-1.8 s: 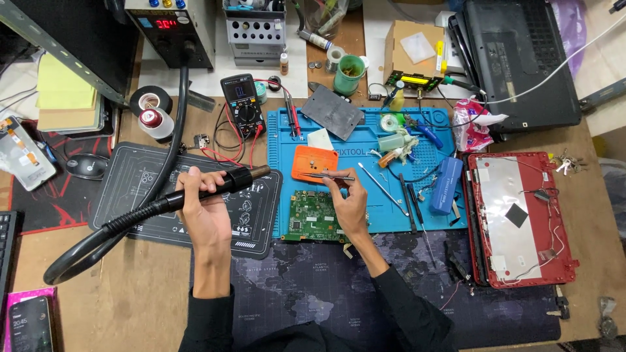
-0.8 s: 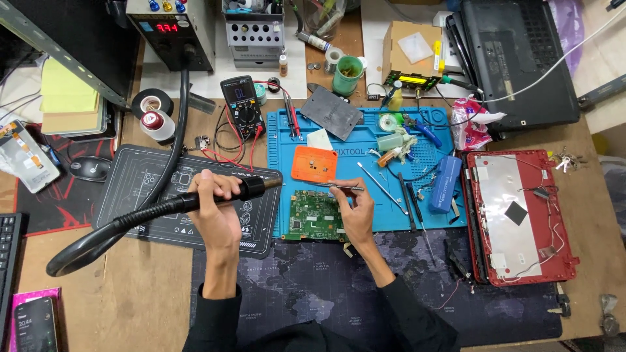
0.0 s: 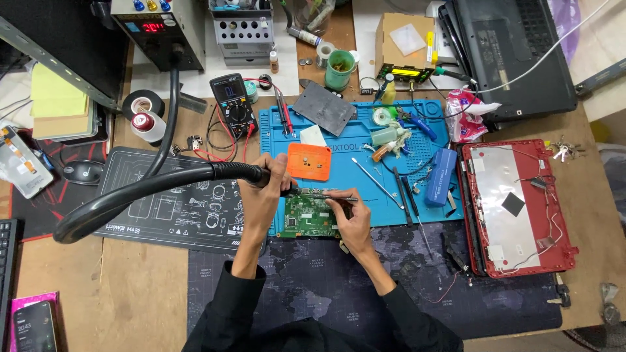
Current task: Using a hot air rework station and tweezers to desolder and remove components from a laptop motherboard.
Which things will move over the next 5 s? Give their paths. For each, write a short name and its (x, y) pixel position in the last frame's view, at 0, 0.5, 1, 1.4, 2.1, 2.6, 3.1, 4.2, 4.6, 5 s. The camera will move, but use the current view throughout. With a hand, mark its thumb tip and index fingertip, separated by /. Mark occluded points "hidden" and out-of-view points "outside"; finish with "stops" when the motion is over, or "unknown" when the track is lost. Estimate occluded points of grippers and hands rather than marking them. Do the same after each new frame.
black hot air gun with hose: (260, 177) (264, 176) (263, 177) (264, 177) (248, 174) (238, 173) (235, 174) (252, 185) (261, 183) (257, 182)
metal tweezers: (331, 197) (330, 197) (330, 197) (330, 196) (331, 183) (319, 174) (319, 174) (332, 198) stops
left hand: (285, 156)/(282, 185) (288, 156)/(284, 185) (289, 156)/(284, 185) (288, 157)/(284, 185) (264, 147)/(267, 175) (251, 146)/(256, 174) (249, 147)/(255, 174) (274, 162)/(272, 190) (285, 164)/(282, 191) (282, 162)/(278, 190)
right hand: (329, 199)/(329, 197) (327, 199)/(329, 196) (327, 199)/(328, 195) (327, 199)/(328, 195) (327, 184)/(329, 181) (315, 176)/(317, 173) (315, 176)/(316, 172) (330, 201)/(330, 197) stops

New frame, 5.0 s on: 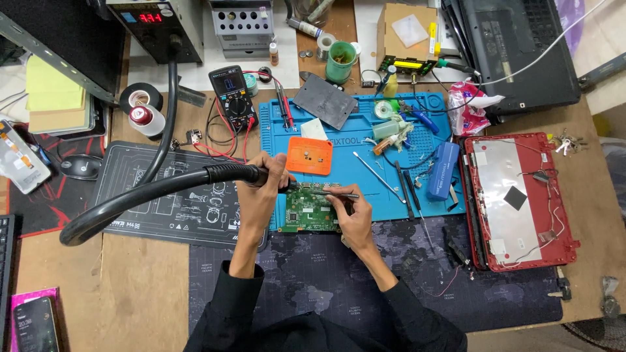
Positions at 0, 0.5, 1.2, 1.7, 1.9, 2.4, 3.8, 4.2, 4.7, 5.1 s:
black hot air gun with hose: (258, 176) (252, 176) (239, 175) (238, 174) (239, 176) (259, 177) (258, 176) (268, 174) (282, 170) (283, 169)
metal tweezers: (332, 194) (333, 193) (324, 172) (323, 171) (325, 173) (337, 197) stops
left hand: (283, 155)/(279, 184) (277, 153)/(274, 181) (254, 148)/(258, 174) (253, 147)/(257, 173) (254, 148)/(259, 175) (284, 155)/(282, 184) (282, 153)/(277, 183) (290, 153)/(286, 182) (309, 152)/(297, 181) (313, 152)/(299, 182)
right hand: (329, 195)/(330, 192) (331, 195)/(330, 192) (319, 173)/(320, 170) (318, 172)/(319, 170) (321, 175)/(322, 172) (331, 199)/(332, 197) stops

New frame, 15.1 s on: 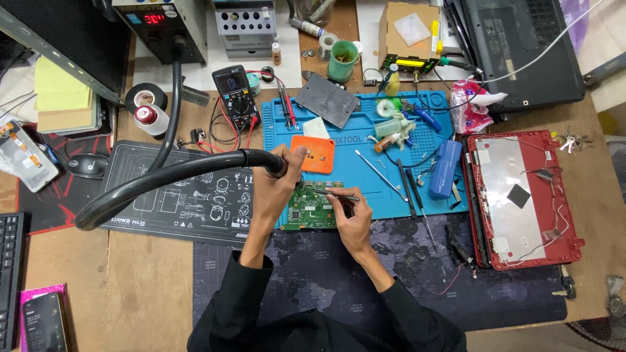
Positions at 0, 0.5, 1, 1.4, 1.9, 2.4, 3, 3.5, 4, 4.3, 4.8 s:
black hot air gun with hose: (278, 166) (277, 167) (276, 166) (260, 174) (223, 193) (227, 200) (215, 181) (196, 164) (179, 147) (152, 111) (115, 96)
metal tweezers: (335, 195) (334, 194) (335, 194) (375, 182) (371, 187) (377, 193) stops
left hand: (306, 149)/(293, 178) (305, 150)/(292, 179) (304, 149)/(292, 179) (277, 148)/(277, 177) (210, 179)/(235, 193) (219, 196)/(216, 164) (227, 255)/(222, 250) (187, 202)/(163, 190) (155, 191)/(125, 181) (126, 166)/(99, 163) (131, 139)/(136, 150)
right hand: (329, 194)/(330, 192) (326, 194)/(328, 192) (329, 195)/(330, 192) (372, 183)/(365, 180) (362, 193)/(370, 180) (252, 201)/(238, 199) (218, 186)/(216, 184) (177, 231)/(181, 216) (157, 265)/(159, 239) (198, 264)/(203, 242) (222, 253)/(226, 243)

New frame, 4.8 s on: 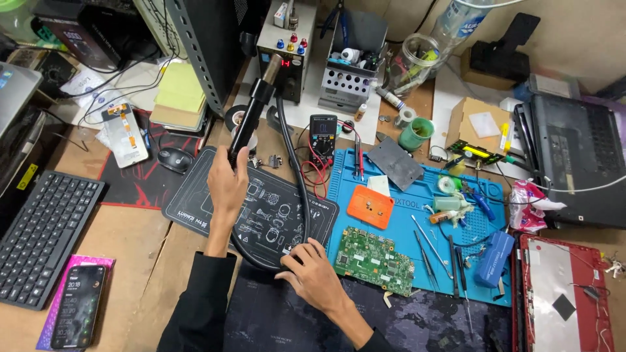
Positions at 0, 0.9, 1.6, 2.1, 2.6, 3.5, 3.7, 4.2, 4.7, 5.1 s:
black hot air gun with hose: (251, 115) (241, 55) (251, 42) (254, 51) stops
left hand: (243, 151)/(239, 160) (234, 89)/(231, 104) (246, 79)/(244, 97) (271, 114)/(256, 95) (329, 229)/(332, 221) (326, 232)/(330, 226) stops
right hand: (278, 275)/(285, 266) (263, 235)/(259, 224) (264, 226)/(262, 212) (271, 224)/(270, 216) (374, 275)/(373, 268) (395, 283)/(393, 275) stops

